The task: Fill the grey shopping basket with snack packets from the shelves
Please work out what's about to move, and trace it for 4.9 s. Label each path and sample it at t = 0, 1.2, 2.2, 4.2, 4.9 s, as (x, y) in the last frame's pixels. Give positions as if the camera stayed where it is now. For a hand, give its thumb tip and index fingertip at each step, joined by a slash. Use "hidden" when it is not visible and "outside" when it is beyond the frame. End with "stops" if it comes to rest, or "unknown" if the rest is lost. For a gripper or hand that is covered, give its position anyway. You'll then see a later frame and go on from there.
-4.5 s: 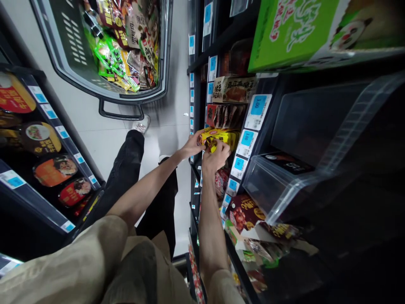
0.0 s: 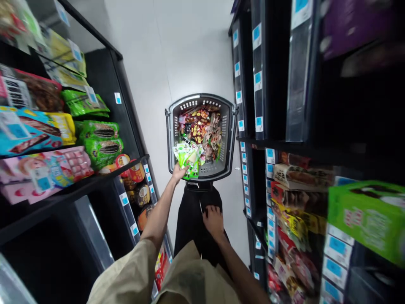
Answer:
green and white snack packet: (187, 160) hidden hidden outside hidden

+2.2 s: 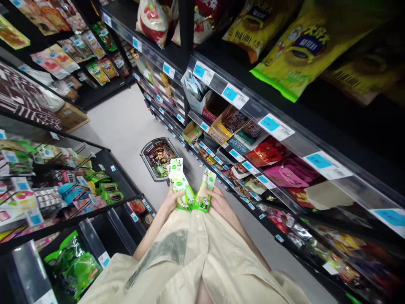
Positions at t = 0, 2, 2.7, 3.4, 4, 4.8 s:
green and white snack packet: (205, 191) hidden (188, 127) (188, 127) (188, 127) hidden
green and white snack packet: hidden hidden (146, 145) (146, 148) (152, 141) (188, 131)
green and white snack packet: (178, 183) (153, 145) (147, 147) (138, 147) (142, 144) (136, 147)
left hand: (186, 191)/(182, 181) (157, 151)/(155, 150) (154, 150)/(154, 148) (139, 148)/(146, 148) (143, 145)/(148, 146) (138, 148)/(143, 148)

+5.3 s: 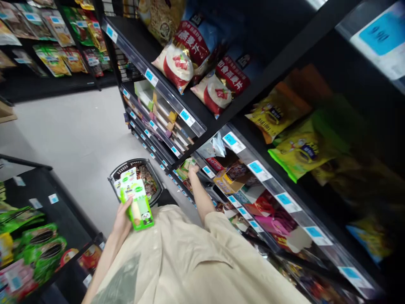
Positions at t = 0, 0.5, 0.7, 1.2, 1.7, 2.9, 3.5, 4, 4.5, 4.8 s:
green and white snack packet: (139, 205) (143, 198) (147, 197) (147, 209) (150, 212) (174, 197) (171, 199) (194, 180) (189, 168) (188, 169)
green and white snack packet: (128, 193) (131, 189) (134, 188) (135, 196) (132, 198) stops
left hand: (133, 199)/(134, 194) (138, 192)/(138, 189) (144, 190)/(142, 189) (141, 197)/(143, 195) (142, 201)/(140, 198) (140, 201)/(138, 198) (141, 199)/(139, 197) (139, 201)/(137, 198) stops

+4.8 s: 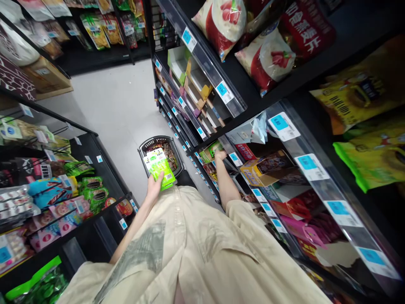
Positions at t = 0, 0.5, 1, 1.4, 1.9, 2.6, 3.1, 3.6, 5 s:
green and white snack packet: (161, 170) (163, 168) (174, 167) (175, 175) (163, 177) (175, 180) (203, 177) (184, 178) (212, 151)
green and white snack packet: (157, 168) (159, 167) (160, 170) (163, 174) (162, 174) (169, 177) (160, 174) (167, 177) (165, 171)
left hand: (164, 171)/(162, 171) (167, 171)/(164, 170) (164, 171)/(166, 170) (163, 173)/(170, 172) (168, 180)/(169, 172) (177, 186)/(174, 178) (159, 171)/(165, 173) (164, 174)/(172, 175) (162, 170)/(168, 171)

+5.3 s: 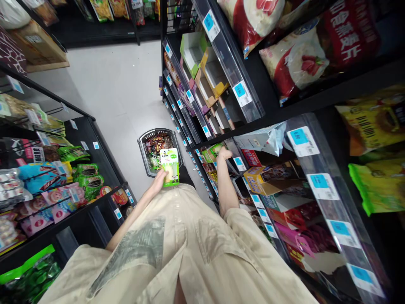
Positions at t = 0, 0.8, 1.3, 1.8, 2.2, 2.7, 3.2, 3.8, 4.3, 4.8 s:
green and white snack packet: (170, 167) (174, 169) (162, 185) (145, 181) (175, 179) (182, 183) (227, 161) (217, 151) stops
left hand: (169, 169)/(171, 169) (173, 176)/(170, 175) (162, 176)/(165, 176) (151, 171)/(154, 180) (171, 186)/(172, 178) (180, 189)/(177, 185) (178, 181)/(177, 178) (176, 179)/(177, 178) (177, 180)/(178, 179) (178, 181)/(180, 183)
right hand: (223, 147)/(224, 148) (173, 183)/(177, 178) (187, 189)/(177, 185) (179, 188)/(175, 185) (180, 183)/(177, 179) (178, 192)/(179, 182) (219, 157)/(220, 159) (218, 151)/(221, 151) (223, 151)/(230, 152) (189, 174)/(186, 175)

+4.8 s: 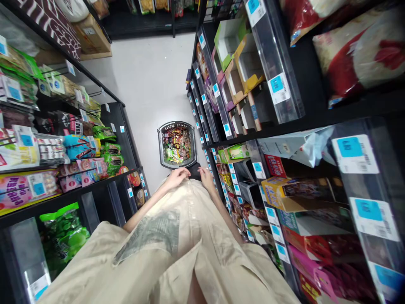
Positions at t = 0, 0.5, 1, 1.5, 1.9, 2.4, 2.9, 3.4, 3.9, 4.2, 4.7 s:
bunch of beige-brown snack packets: hidden hidden (187, 145) (187, 145) (187, 145) (187, 142) (187, 142) (185, 135) (187, 134) (184, 134) (178, 148)
left hand: (189, 173)/(189, 175) (183, 171)/(187, 180) (175, 173)/(177, 175) (166, 169)/(169, 169) (172, 165)/(174, 165) (173, 165)/(174, 166) (173, 164)/(175, 165) (173, 164)/(175, 164) (171, 164)/(174, 164) (173, 164)/(176, 164) (169, 159)/(172, 160)
right hand: (200, 170)/(198, 170) (198, 176)/(195, 175) (185, 166)/(182, 165) (182, 160)/(181, 159) (175, 161)/(174, 158) (183, 147)/(186, 143) (184, 147)/(185, 146) (183, 136)/(185, 136) (186, 136)/(187, 135) (184, 135)/(185, 135) (180, 149)/(177, 149)

